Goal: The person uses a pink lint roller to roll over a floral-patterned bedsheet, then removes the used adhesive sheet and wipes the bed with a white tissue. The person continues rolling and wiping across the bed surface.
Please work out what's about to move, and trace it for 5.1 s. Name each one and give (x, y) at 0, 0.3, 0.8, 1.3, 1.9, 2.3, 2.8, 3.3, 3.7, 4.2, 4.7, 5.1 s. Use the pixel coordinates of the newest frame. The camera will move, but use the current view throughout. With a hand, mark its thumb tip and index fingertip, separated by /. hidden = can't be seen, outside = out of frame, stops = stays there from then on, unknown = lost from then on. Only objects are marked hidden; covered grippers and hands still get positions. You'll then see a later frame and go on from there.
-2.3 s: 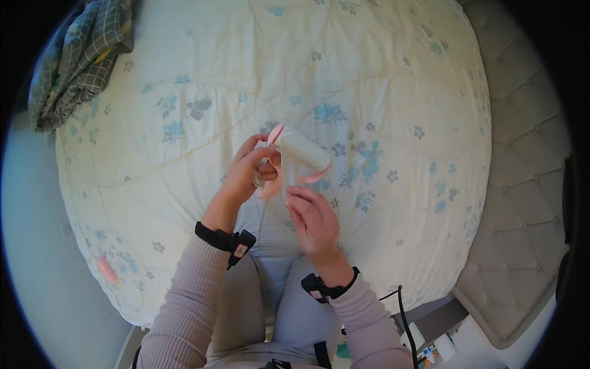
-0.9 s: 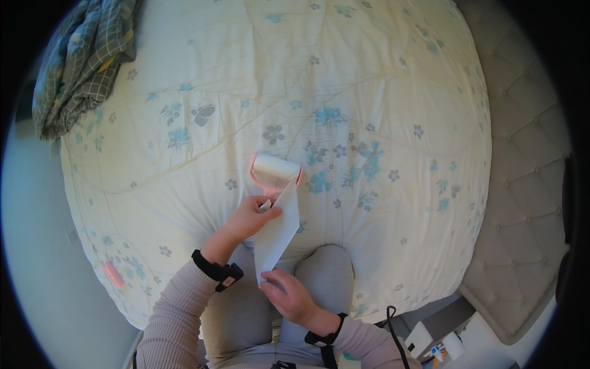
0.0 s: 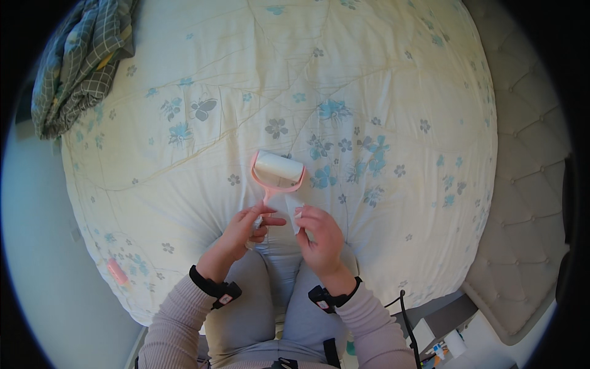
pink lint roller: (276, 177) (276, 177) (276, 177) (276, 177) (292, 131) outside (378, 140) (440, 72) (445, 69) (450, 41) (471, 59) (477, 81)
white used adhesive sheet: (294, 211) (280, 208) (284, 209) (266, 215) hidden hidden hidden hidden hidden hidden hidden hidden
left hand: (261, 203)/(276, 208) (261, 197)/(283, 205) (280, 205)/(288, 209) (254, 189)/(264, 201) (223, 132)/(223, 154) (272, 92)/(272, 110) (278, 92)/(278, 106) (376, 50)/(373, 52) (370, 56)/(367, 57) (367, 58)/(363, 58) stops
right hand: (297, 225)/(298, 221) (278, 236)/(281, 227) (292, 213)/(299, 202) (269, 229)/(262, 213) (279, 156)/(278, 161) (347, 3)/(346, 11) (374, 169)/(374, 167) (434, 90)/(436, 86) (440, 91)/(442, 86) (445, 54)/(445, 52) (467, 65)/(468, 67) (477, 98)/(474, 95)

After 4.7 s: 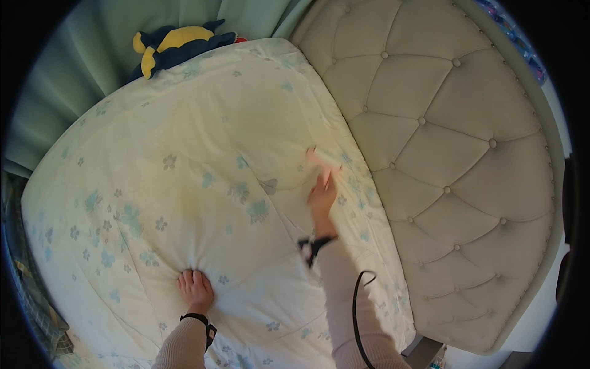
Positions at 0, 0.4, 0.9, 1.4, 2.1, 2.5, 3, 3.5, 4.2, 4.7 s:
pink lint roller: (324, 164) (338, 192) (338, 150) (355, 198) (361, 245) (378, 237) (378, 238) (358, 274) (392, 276) (387, 343)
left hand: (202, 275)/(199, 277) (202, 277)/(200, 278) (200, 275)/(198, 276) (199, 274)/(197, 274) (196, 271)/(193, 269) (195, 271)/(191, 270) (193, 269)/(188, 265) (186, 258)/(182, 257) (287, 282)/(286, 279) (288, 286)/(286, 283)
right hand: (321, 175)/(326, 169) (344, 212)/(341, 205) (341, 166)/(337, 166) (351, 209)/(348, 208) (354, 258)/(348, 259) (375, 250)/(372, 246) (374, 250)/(371, 247) (351, 293)/(351, 286) (393, 285)/(393, 282) (391, 349)/(392, 348)

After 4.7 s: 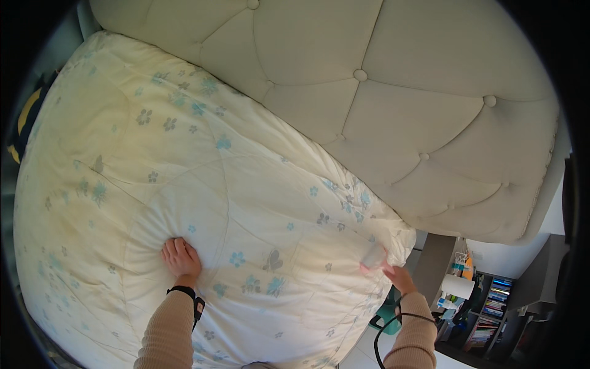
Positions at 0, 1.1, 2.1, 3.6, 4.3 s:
pink lint roller: (374, 260) (289, 205) (384, 222) (323, 340) (314, 285)
left hand: (187, 245)/(183, 242) (183, 241)/(179, 238) (178, 242)/(173, 236) (179, 242)/(174, 238) (189, 244)/(185, 240)
right hand: (383, 267)/(387, 263) (289, 232)/(292, 237) (374, 225)/(365, 230) (314, 356)/(311, 359) (326, 299)/(319, 293)

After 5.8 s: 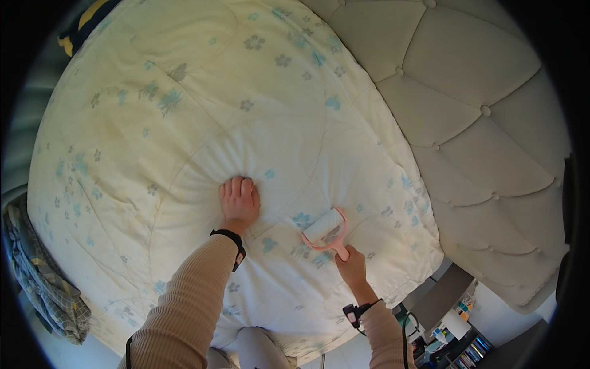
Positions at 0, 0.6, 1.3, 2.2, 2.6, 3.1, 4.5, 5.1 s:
pink lint roller: (327, 232) (271, 133) (271, 133) (284, 60) (281, 37) (284, 19) (228, 45) (209, 21)
white used adhesive sheet: hidden (357, 156) (348, 145) (348, 147) (347, 149) hidden (347, 153) (350, 152)
right hand: (337, 254)/(340, 251) (345, 150)/(357, 140) (340, 149)/(353, 135) stops

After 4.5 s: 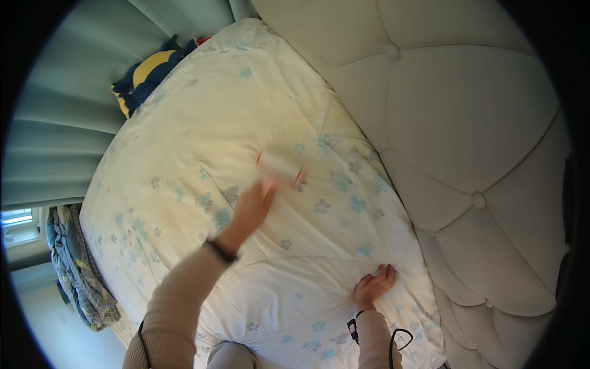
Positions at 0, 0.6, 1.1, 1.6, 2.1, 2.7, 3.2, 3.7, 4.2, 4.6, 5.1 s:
pink lint roller: (278, 170) (263, 129) (269, 122) (251, 218) (278, 204) (217, 304) (214, 233) (235, 163) (221, 181) (227, 135) (245, 91)
white used adhesive sheet: (375, 274) (378, 273) (377, 273) (376, 273) (375, 273) (379, 272) (381, 271) (387, 268) hidden hidden hidden
left hand: (270, 193)/(265, 193) (262, 152)/(254, 162) (270, 137)/(262, 147) (248, 229)/(242, 228) (278, 211)/(270, 215) (221, 313)/(217, 312) (219, 247)/(217, 252) (240, 187)/(238, 191) (226, 200)/(223, 205) (230, 153)/(228, 165) (246, 110)/(242, 119)
right hand: (370, 276)/(383, 266) (372, 275)/(385, 265) (372, 275)/(385, 265) (371, 276)/(384, 265) (370, 275)/(383, 265) (373, 274)/(386, 263) (376, 273)/(389, 263) (383, 270)/(395, 260) (346, 197)/(360, 196) stops

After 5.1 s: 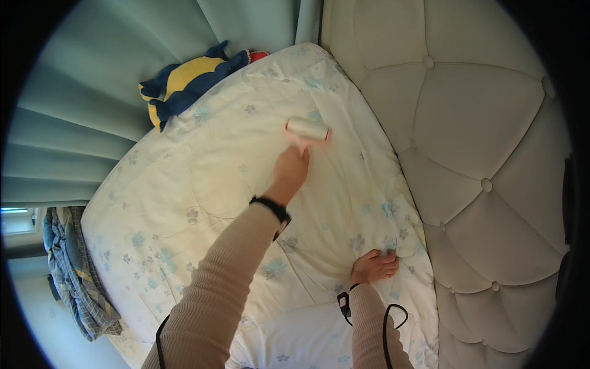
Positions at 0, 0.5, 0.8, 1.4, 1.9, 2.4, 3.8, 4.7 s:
pink lint roller: (307, 134) (256, 270) (323, 114) (253, 274) (291, 177) (211, 228) (223, 203) (224, 208)
left hand: (305, 154)/(296, 161) (255, 282)/(249, 279) (321, 132)/(311, 141) (250, 288)/(246, 285) (287, 201)/(278, 203) (214, 244)/(214, 254) (219, 216)/(215, 216) (225, 228)/(221, 231)

